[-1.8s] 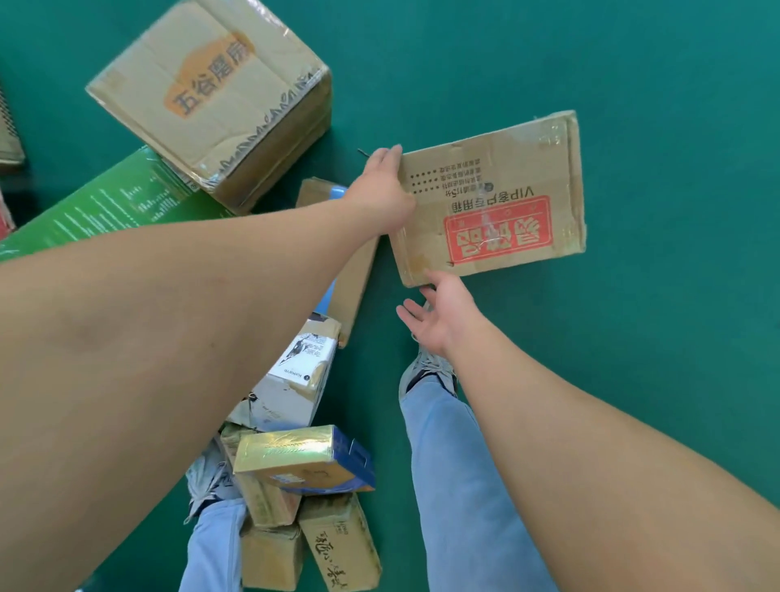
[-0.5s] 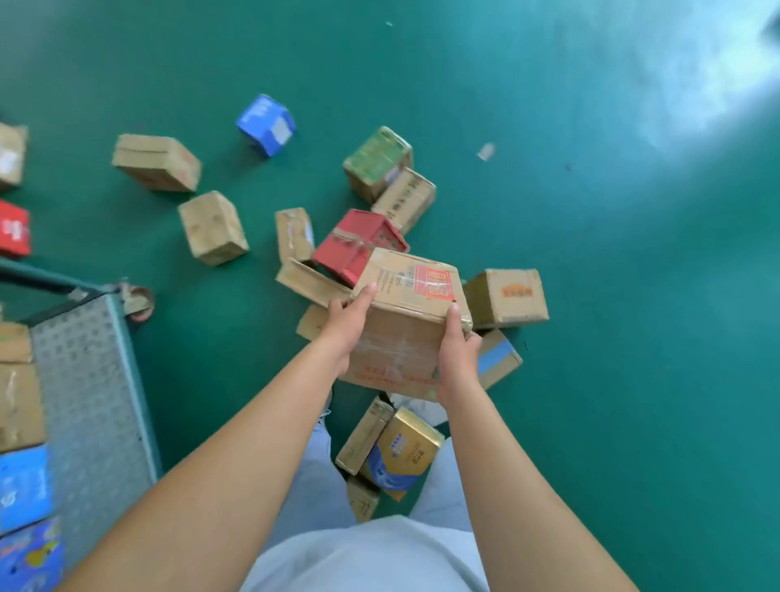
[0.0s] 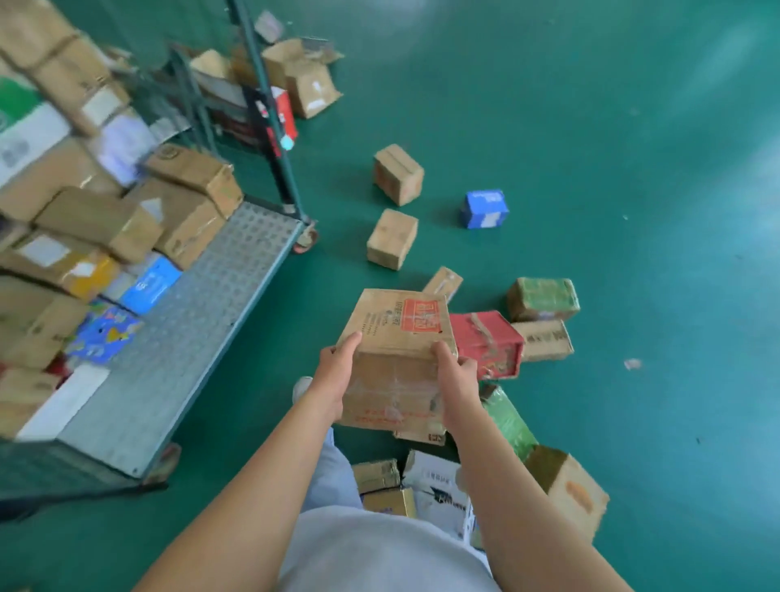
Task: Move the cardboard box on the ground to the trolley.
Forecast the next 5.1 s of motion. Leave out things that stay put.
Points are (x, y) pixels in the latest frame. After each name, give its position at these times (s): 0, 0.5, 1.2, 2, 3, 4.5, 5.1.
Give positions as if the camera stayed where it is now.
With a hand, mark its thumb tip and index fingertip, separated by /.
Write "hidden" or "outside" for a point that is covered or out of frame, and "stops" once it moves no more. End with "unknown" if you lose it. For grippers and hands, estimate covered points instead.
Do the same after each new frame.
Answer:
cardboard box with red fragile label: (396, 358) (251, 314) (118, 220) (150, 147) (137, 182) stops
left hand: (358, 328)/(355, 349) (192, 297)/(206, 315) (35, 203)/(56, 225) (116, 145)/(122, 151) (146, 186)/(121, 180) (203, 82)/(213, 89) (361, 57)/(363, 63)
right hand: (436, 346)/(448, 360) (256, 274)/(274, 284) (98, 166)/(126, 174) (150, 106)/(171, 124) (157, 169)/(164, 159) (258, 82)/(260, 91) (423, 67)/(420, 69)

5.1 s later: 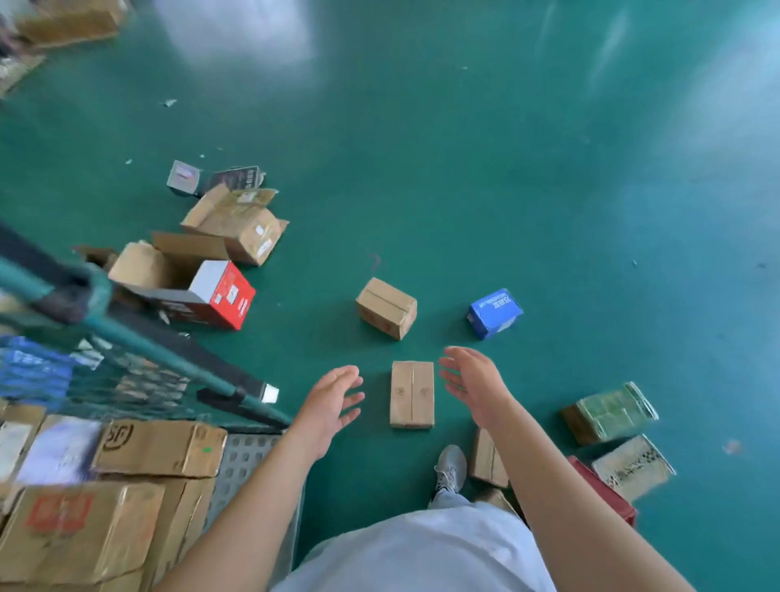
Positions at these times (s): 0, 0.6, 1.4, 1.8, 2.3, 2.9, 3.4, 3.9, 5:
plain taped brown cardboard box: (386, 308) (386, 308) (386, 308) (386, 308) (380, 304) (371, 277) (367, 334) (301, 474) (158, 480)
left hand: (356, 372)/(359, 372) (386, 289)/(389, 293) (363, 266)/(366, 268) (380, 310)/(380, 311) (381, 305)/(376, 316) (348, 249)/(345, 269) (319, 285)/(324, 335) (218, 503)/(249, 542) (34, 525)/(58, 546)
right hand: (448, 353)/(442, 354) (451, 282)/(447, 286) (404, 267)/(400, 266) (407, 300)/(409, 304) (393, 295)/(401, 295) (362, 231)/(374, 238) (338, 283)/(352, 271) (235, 476)/(259, 412) (72, 474)/(113, 445)

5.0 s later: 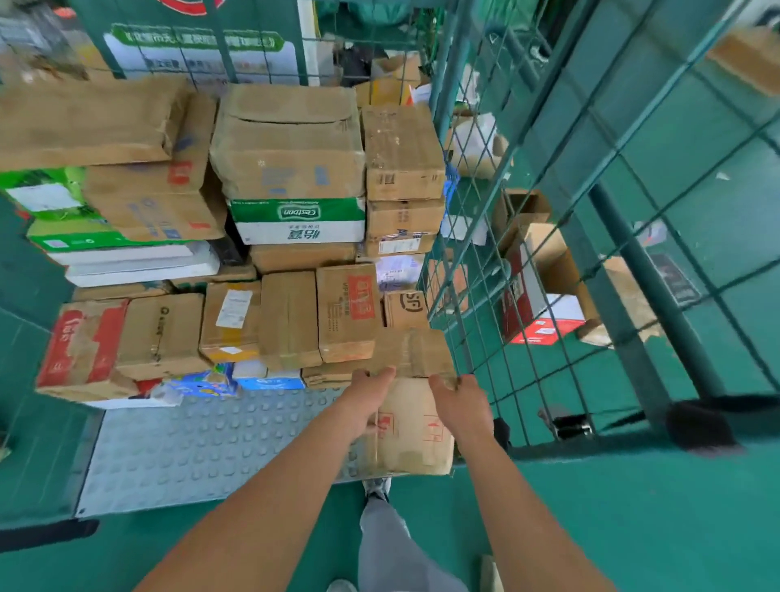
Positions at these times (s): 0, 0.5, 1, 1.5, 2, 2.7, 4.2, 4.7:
plain taped brown cardboard box: (409, 400) (414, 307) (407, 299) (413, 298) stops
left hand: (392, 365)/(370, 373) (395, 301)/(390, 304) (398, 303)/(375, 294) (294, 353)/(281, 350) outside outside outside outside
right hand: (433, 377)/(452, 386) (422, 289)/(442, 302) (408, 301)/(431, 308) (315, 328)/(318, 335) outside outside outside outside

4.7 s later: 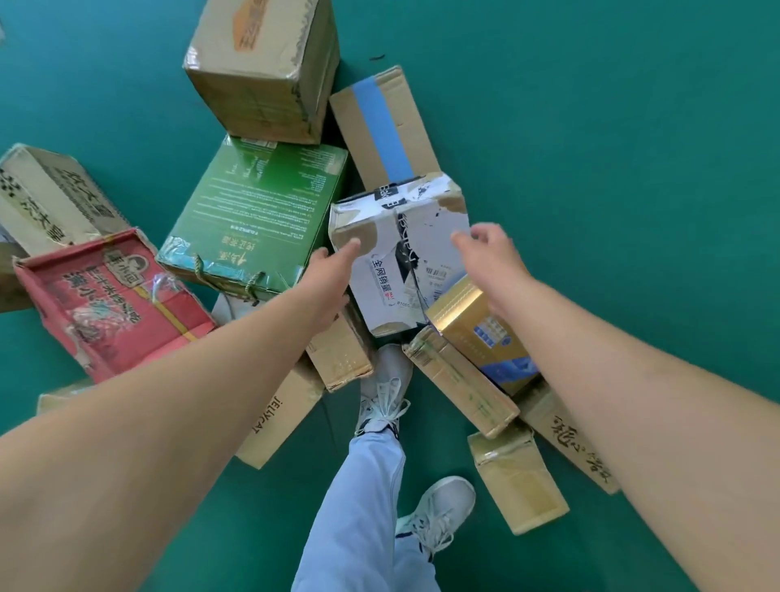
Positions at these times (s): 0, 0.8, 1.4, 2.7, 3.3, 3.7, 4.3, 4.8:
black and white printed box: (402, 250) (509, 398) hidden outside outside outside outside outside
left hand: (358, 245)/(334, 254) (400, 378)/(359, 404) unknown

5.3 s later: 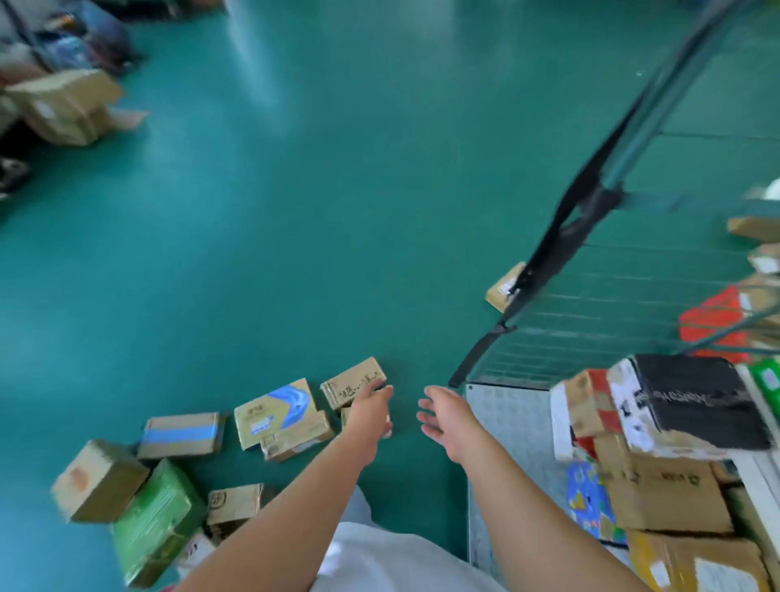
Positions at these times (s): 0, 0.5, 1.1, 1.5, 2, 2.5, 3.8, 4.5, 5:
green box with rope handle: (158, 522) (158, 522) (158, 522) (158, 522) (158, 522) (158, 522) (147, 511) (91, 536) outside
left hand: (388, 390)/(388, 381) (259, 329)/(260, 326) (211, 295)/(212, 300) (172, 333)/(170, 342) (48, 486)/(58, 493) (66, 548)/(74, 553) (132, 498)/(165, 488) (111, 557)/(146, 517) (295, 569)/(301, 529)
right hand: (428, 394)/(424, 393) (289, 317)/(287, 319) (242, 273)/(242, 277) (181, 296)/(183, 303) (49, 440)/(61, 444) (78, 487)/(95, 486) (138, 496)/(162, 471) (41, 499)/(56, 492) outside

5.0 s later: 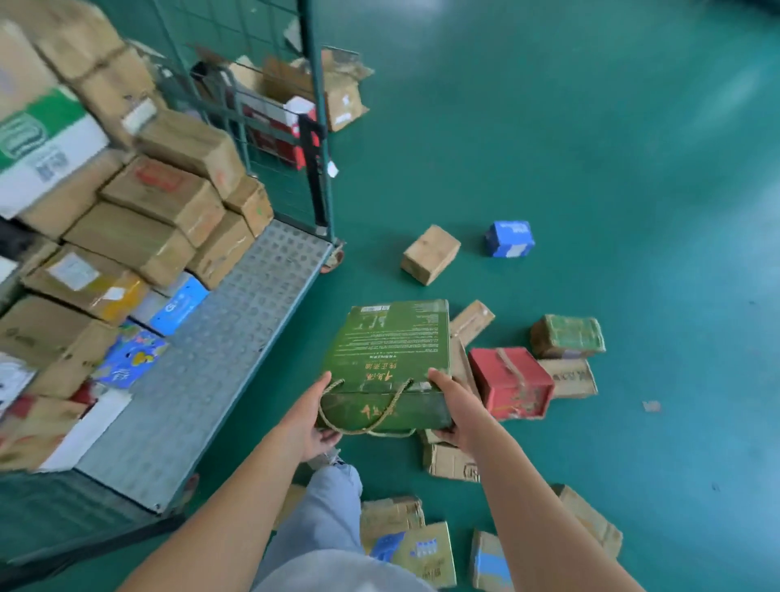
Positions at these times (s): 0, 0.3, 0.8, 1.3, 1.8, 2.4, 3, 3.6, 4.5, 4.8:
green box with rope handle: (388, 366) (287, 313) (105, 309) (43, 313) (48, 254) (48, 285) (51, 301) stops
left hand: (339, 377)/(339, 408) (222, 329)/(238, 359) (15, 356)/(60, 373) outside outside (8, 330)/(23, 330) (28, 345)/(29, 362) outside outside/(220, 572) outside
right hand: (426, 370)/(438, 379) (311, 296)/(331, 308) (122, 276)/(157, 286) (57, 273)/(100, 297) (40, 236)/(65, 253) (15, 315)/(47, 330) (80, 272)/(106, 252) (34, 293)/(69, 302) (147, 553)/(184, 532) outside/(251, 572)

